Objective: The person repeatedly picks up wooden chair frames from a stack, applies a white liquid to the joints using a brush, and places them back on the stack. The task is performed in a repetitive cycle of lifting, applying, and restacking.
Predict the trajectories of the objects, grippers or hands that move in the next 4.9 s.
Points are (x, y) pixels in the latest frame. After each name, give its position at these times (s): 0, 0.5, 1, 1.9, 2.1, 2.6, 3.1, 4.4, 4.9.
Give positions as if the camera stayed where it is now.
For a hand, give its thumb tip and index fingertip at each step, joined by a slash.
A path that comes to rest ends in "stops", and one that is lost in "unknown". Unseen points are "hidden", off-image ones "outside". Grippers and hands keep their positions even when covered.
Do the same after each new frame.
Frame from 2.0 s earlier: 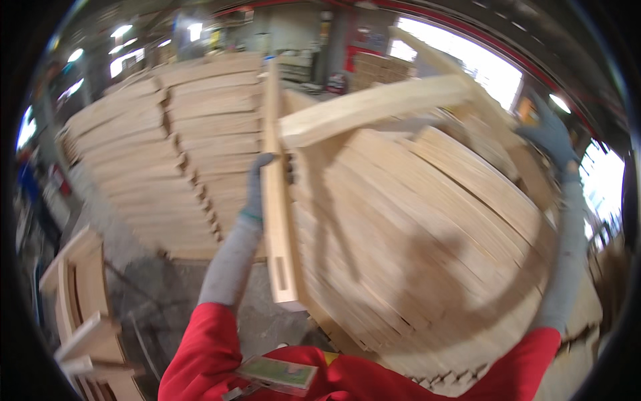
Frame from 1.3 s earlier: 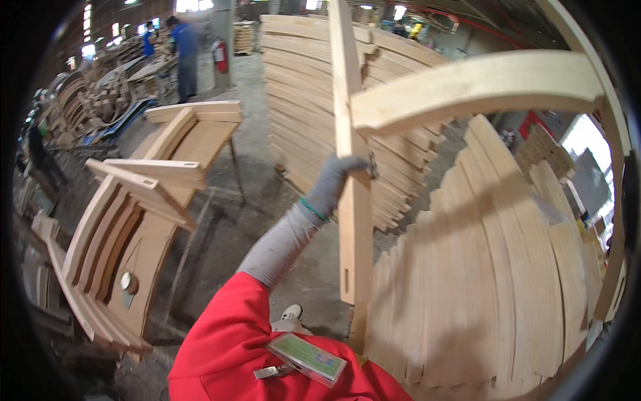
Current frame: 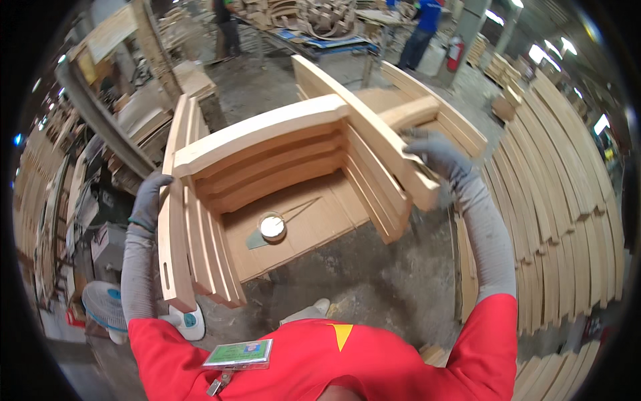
H-shaped wooden chair frame: hidden hidden hidden hidden hidden hidden hidden (262, 110) (247, 122)
left hand: (164, 179)/(168, 176) (473, 168)/(485, 133) unknown
right hand: (406, 149)/(399, 135) (547, 339)/(564, 311) unknown

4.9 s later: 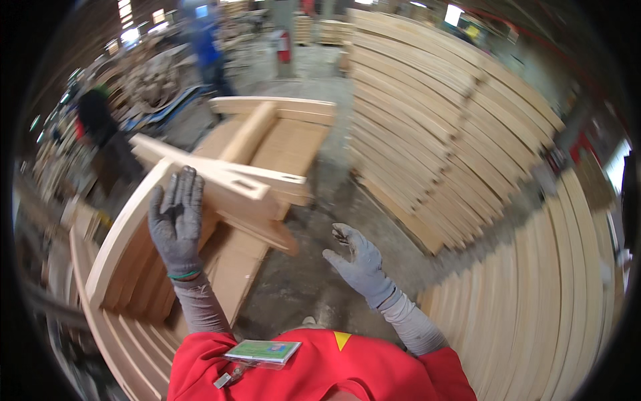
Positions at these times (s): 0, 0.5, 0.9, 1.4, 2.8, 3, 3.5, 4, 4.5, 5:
H-shaped wooden chair frame: (608, 275) (608, 275) (611, 286) (600, 280) (586, 332) outside (94, 225) (134, 204) hidden hidden
left hand: (156, 191)/(177, 174) (562, 258)/(565, 263) (581, 315)/(597, 290) (603, 269)/(598, 256) unknown
right hand: (326, 254)/(336, 228) (539, 377)/(550, 375) unknown

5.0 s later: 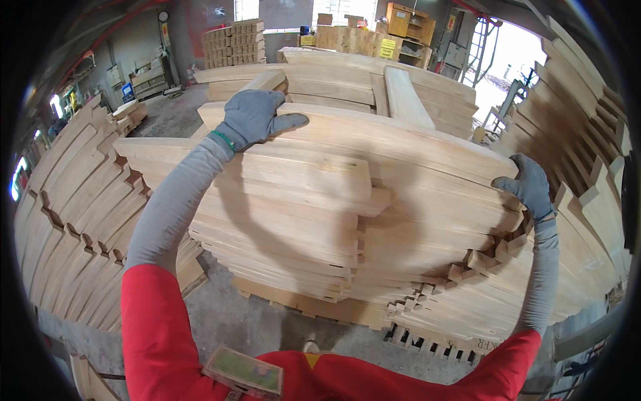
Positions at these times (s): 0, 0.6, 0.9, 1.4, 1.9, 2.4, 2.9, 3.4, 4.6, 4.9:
H-shaped wooden chair frame: (406, 97) (314, 82) (277, 81) (233, 101) (208, 95) hidden hidden hidden hidden hidden
left hand: (303, 120)/(278, 106) (241, 137)/(264, 150) (202, 145)/(233, 134) (108, 199)/(137, 207) (144, 217)/(150, 213) unknown
right hand: (495, 182)/(511, 159) (322, 159)/(346, 144) (233, 162)/(235, 145) (475, 162)/(474, 158) (423, 225)/(419, 199) (224, 281)/(207, 251) unknown

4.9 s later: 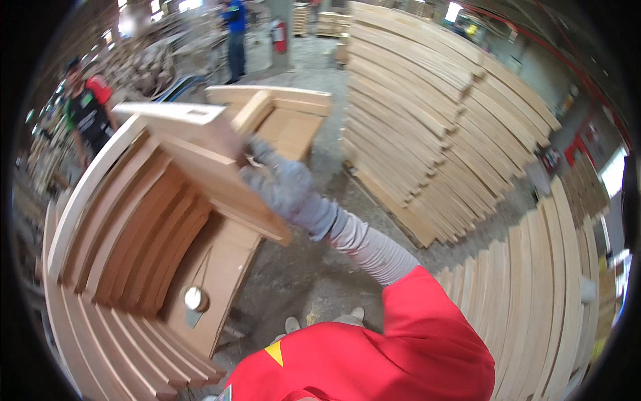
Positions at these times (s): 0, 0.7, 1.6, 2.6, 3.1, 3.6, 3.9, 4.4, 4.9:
H-shaped wooden chair frame: (586, 296) (586, 296) (571, 279) (553, 311) (560, 195) outside (44, 110) (61, 193) (75, 186)
left hand: (111, 315)/(95, 302) (478, 158)/(472, 132) (534, 226)/(537, 218) (512, 270)/(514, 276) (514, 147)/(516, 157) (130, 86)/(155, 73) unknown
right hand: (255, 172)/(259, 137) (559, 269)/(572, 260) (551, 365)/(572, 370) (547, 306)/(555, 303) (584, 210)/(588, 206) unknown

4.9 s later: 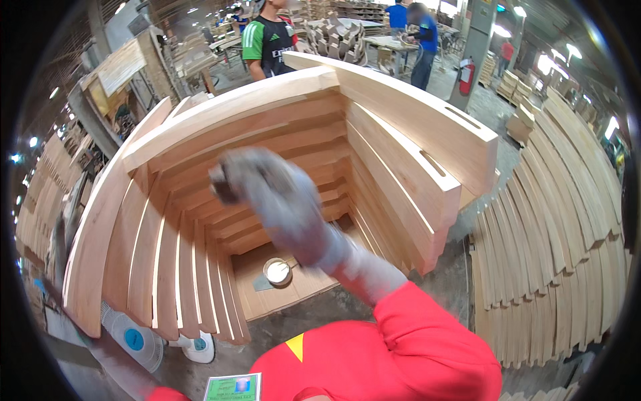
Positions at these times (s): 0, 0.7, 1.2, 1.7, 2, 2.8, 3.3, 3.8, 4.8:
H-shaped wooden chair frame: (230, 108) (212, 108) (227, 104) stops
glue cup with flat blue-green tab: (277, 273) (277, 273) (277, 273) (277, 273) (277, 273) (285, 268) (270, 297) outside outside
thin wooden glue brush: (306, 252) (306, 252) (306, 252) (312, 240) (314, 244) (325, 247) (325, 234) (294, 378) outside
left hand: (58, 251)/(69, 224) (105, 301)/(100, 288) (111, 303)/(100, 289) (264, 293)/(269, 292) (261, 286)/(266, 292) (264, 274)/(266, 271) (232, 299)/(273, 272) outside/(208, 391) outside
right hand: (245, 175)/(227, 172) (449, 171)/(482, 141) (344, 222)/(337, 206) (310, 239)/(309, 242) (306, 248)/(309, 246) (319, 249)/(320, 246) (320, 232)/(319, 227) (297, 387)/(287, 377) outside

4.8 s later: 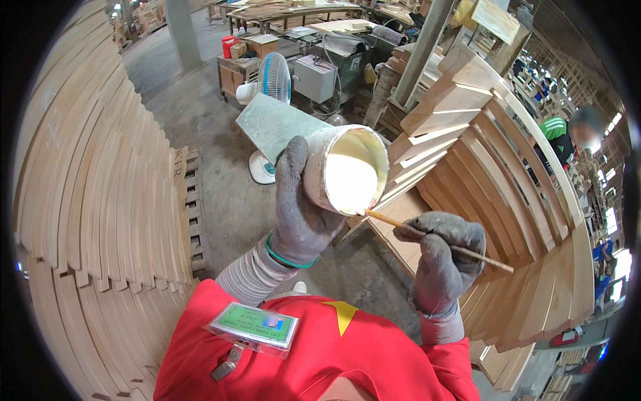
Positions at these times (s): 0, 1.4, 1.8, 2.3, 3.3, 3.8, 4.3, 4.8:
glue cup with flat blue-green tab: (346, 170) (438, 104) (418, 109) (412, 105) (397, 115) (393, 138) (401, 227) outside
thin wooden glue brush: (438, 241) (484, 31) (492, 29) (488, 21) (490, 24) (468, 16) (513, 42) (451, 296)
left hand: (283, 168)/(322, 133) (390, 97)/(412, 96) (365, 102)/(392, 99) (402, 126)/(385, 101) (344, 113)/(370, 104) (332, 136)/(360, 122) (318, 220)/(358, 188) (287, 378)/(344, 331)
right hand: (426, 245)/(439, 232) (504, 18)/(490, 22) (506, 15)/(496, 19) (500, 10)/(491, 14) (493, 16)/(486, 22) (488, 13)/(477, 18) (532, 48)/(519, 38) (474, 349)/(483, 330)

